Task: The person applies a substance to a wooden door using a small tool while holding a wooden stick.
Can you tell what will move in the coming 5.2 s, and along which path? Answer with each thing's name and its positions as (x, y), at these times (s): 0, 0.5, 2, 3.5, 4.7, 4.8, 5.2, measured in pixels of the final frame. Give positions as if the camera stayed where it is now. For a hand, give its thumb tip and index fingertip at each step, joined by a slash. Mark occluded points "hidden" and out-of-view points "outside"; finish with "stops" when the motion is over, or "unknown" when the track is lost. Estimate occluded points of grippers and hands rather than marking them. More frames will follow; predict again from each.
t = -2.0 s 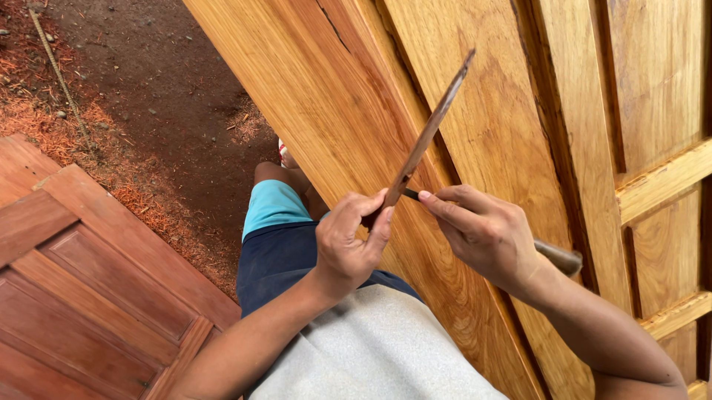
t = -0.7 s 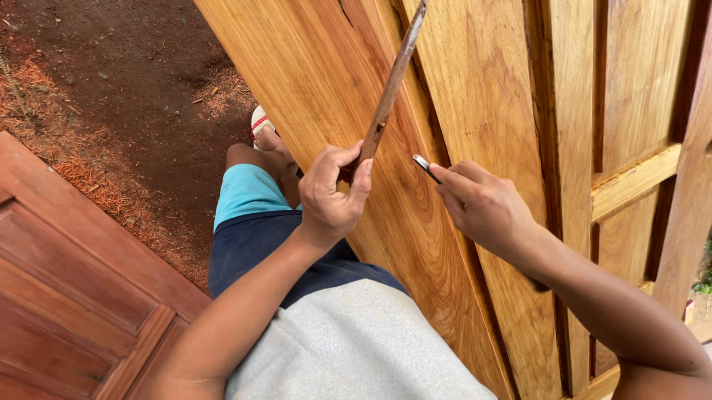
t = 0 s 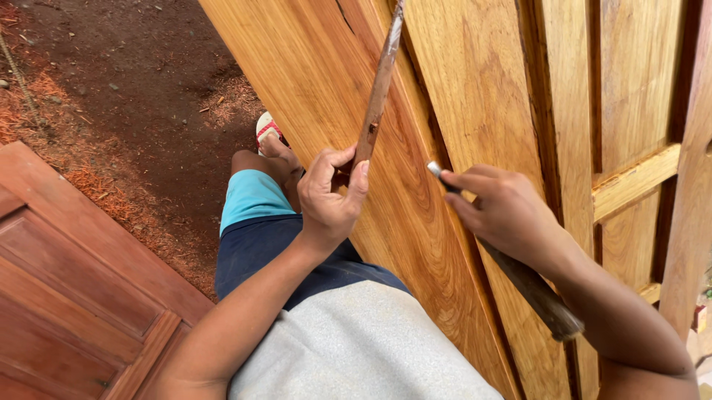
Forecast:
pointed wooden stick: (379, 89) (413, 160) (489, 284) (531, 248) (493, 196) (494, 193) (499, 168)
chisel with dark wooden handle: (503, 251) (455, 248) outside (536, 360) (491, 303) (487, 297) (514, 266)
left hand: (364, 162)/(355, 150) (378, 216)/(383, 201) (420, 321)/(430, 309) (478, 277)/(485, 261) (445, 223)/(453, 209) (445, 220)/(453, 203) (447, 204)/(453, 186)
right hand: (450, 194)/(442, 180) (421, 226)/(415, 221) (459, 356)/(463, 340) (509, 310)/(507, 303) (480, 259)/(471, 242) (475, 255)/(469, 239) (483, 234)/(488, 223)

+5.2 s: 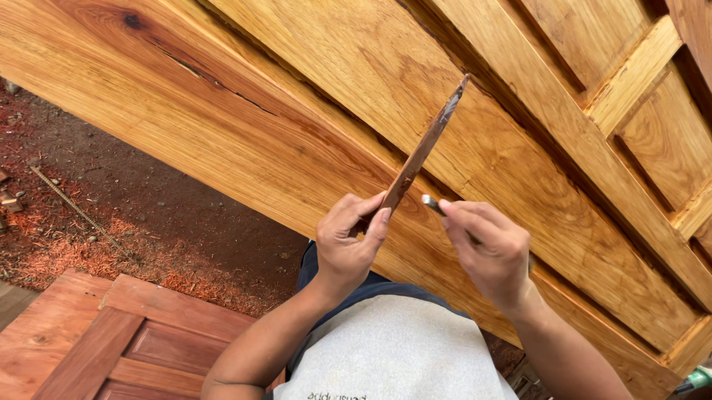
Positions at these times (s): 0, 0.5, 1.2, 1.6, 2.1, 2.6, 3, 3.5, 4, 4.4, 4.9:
pointed wooden stick: (417, 159) (417, 154) (297, 122) (299, 126) (301, 129) (303, 129) (310, 121) (319, 126) (312, 127) stops
chisel with dark wooden handle: (476, 236) (474, 232) (464, 134) (476, 140) (454, 236) (488, 251) (399, 190) (394, 182) (468, 141) (496, 166) (457, 238)
left hand: (388, 210)/(385, 192) (383, 214)/(379, 196) (303, 181)/(293, 167) (304, 181)/(293, 167) (304, 183)/(294, 169) (307, 182)/(297, 168) (312, 181)/(304, 168) stops
right hand: (439, 216)/(436, 207) (431, 210)/(423, 205) (417, 169)/(411, 177) (421, 170)/(417, 180) (411, 207)/(404, 197) (419, 211)/(413, 205) (367, 175)/(356, 168) (359, 172)/(346, 161) (429, 172)/(400, 178) (438, 180)/(414, 176) (412, 208)/(404, 197)

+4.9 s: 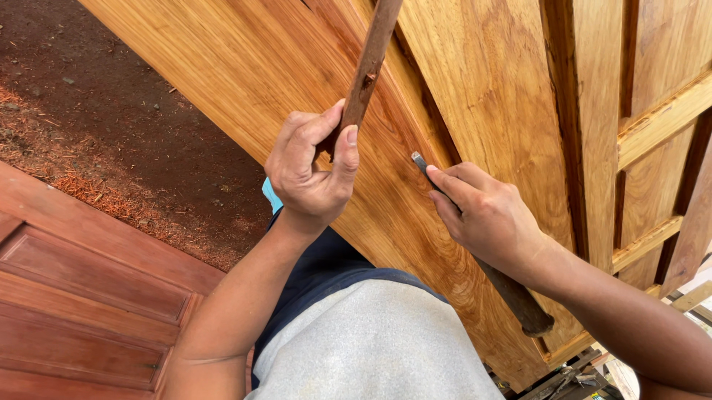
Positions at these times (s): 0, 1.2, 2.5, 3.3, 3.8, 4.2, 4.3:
pointed wooden stick: (373, 53) (391, 49) (385, 55) (385, 54) (382, 47) (390, 50) (388, 49)
chisel with dark wooden handle: (478, 242) (459, 169) (497, 209) (498, 253) (494, 221) (464, 176) (462, 177)
left hand: (350, 128)/(343, 109) (366, 133)/(358, 112) stops
right hand: (434, 193)/(429, 177) (419, 133)/(408, 122) (463, 184)/(452, 176) (445, 193)/(438, 176) (449, 176)/(438, 155) (416, 136)/(407, 119) (415, 135)/(405, 120)

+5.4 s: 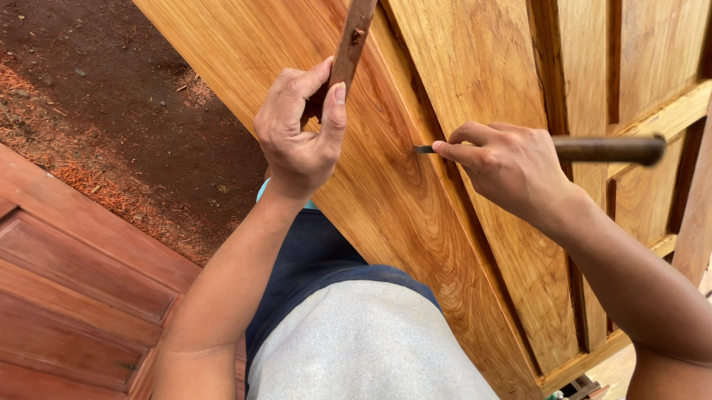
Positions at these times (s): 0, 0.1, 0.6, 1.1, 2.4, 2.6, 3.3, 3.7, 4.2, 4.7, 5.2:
pointed wooden stick: (359, 20) (360, 19) (360, 22) (363, 22) (365, 22) (367, 20) (369, 18) (368, 18) (343, 27) (250, 193) (375, 193)
chisel with dark wooden handle: (538, 149) (527, 177) (469, 237) (513, 165) (483, 252) (485, 212) (470, 238) (485, 245) (538, 229) (521, 268) (497, 265)
left hand: (340, 87)/(335, 67) (340, 89)/(334, 67) (338, 87)/(332, 68) (342, 88)/(335, 66) (343, 88)/(335, 65) (344, 88)/(337, 67) (345, 88)/(338, 65) (344, 88)/(336, 67) (332, 95)/(323, 74) (274, 257)/(258, 242) (368, 249)/(361, 239)
right hand: (471, 143)/(438, 148) (458, 152)/(440, 146) (424, 187)/(422, 171) (464, 155)/(452, 140) (427, 190)/(437, 198) (443, 179)/(436, 159) (429, 188)/(425, 168) (431, 185)/(429, 168) (515, 181)/(521, 151) (512, 232)/(515, 214) (474, 250)/(477, 233)

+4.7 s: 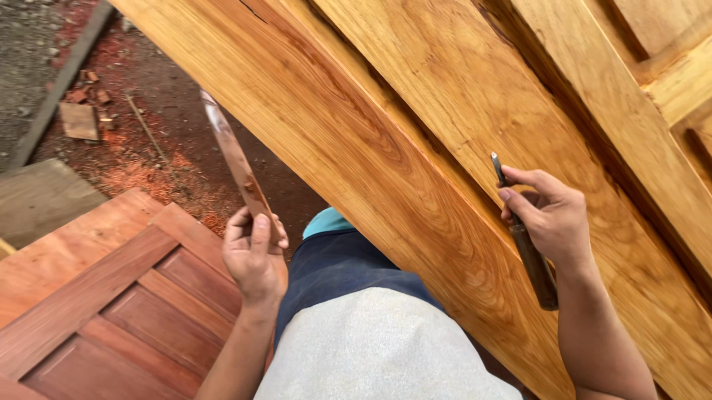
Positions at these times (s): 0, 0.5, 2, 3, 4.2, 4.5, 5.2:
pointed wooden stick: (241, 170) (350, 168) (336, 93) (342, 101) stops
chisel with dark wooden handle: (522, 231) (481, 224) (466, 103) (466, 203) (456, 193) (479, 210) (463, 132)
left hand: (262, 219)/(255, 210) (350, 219)/(345, 211) (336, 162)/(334, 159) (341, 164)/(334, 160) stops
right hand: (502, 192)/(502, 172) (453, 212)/(449, 192) (417, 124)/(405, 129) (412, 165)/(410, 156) (414, 160)/(406, 146) (419, 171)/(416, 163) (423, 134)/(410, 133)

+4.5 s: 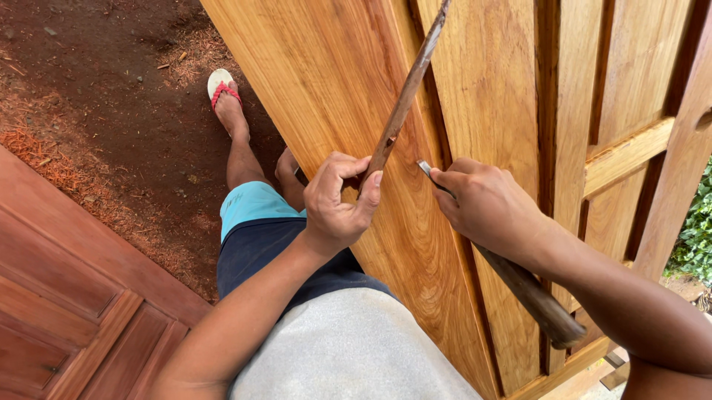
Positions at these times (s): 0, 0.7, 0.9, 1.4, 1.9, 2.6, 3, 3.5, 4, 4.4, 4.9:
chisel with dark wooden handle: (496, 252) (509, 176) (514, 165) (483, 205) (495, 258) (519, 188) (476, 235) (469, 209) (482, 198) (523, 169) (526, 176)
right hand: (439, 194)/(433, 182) (462, 160)/(450, 155) (462, 160)/(444, 160) (451, 180)/(442, 168) (441, 197)/(438, 189) (464, 172)/(445, 171) (437, 188)/(432, 171) (435, 183)/(425, 170) (443, 173)/(432, 166) (466, 168)/(448, 171) (465, 171)/(450, 176)

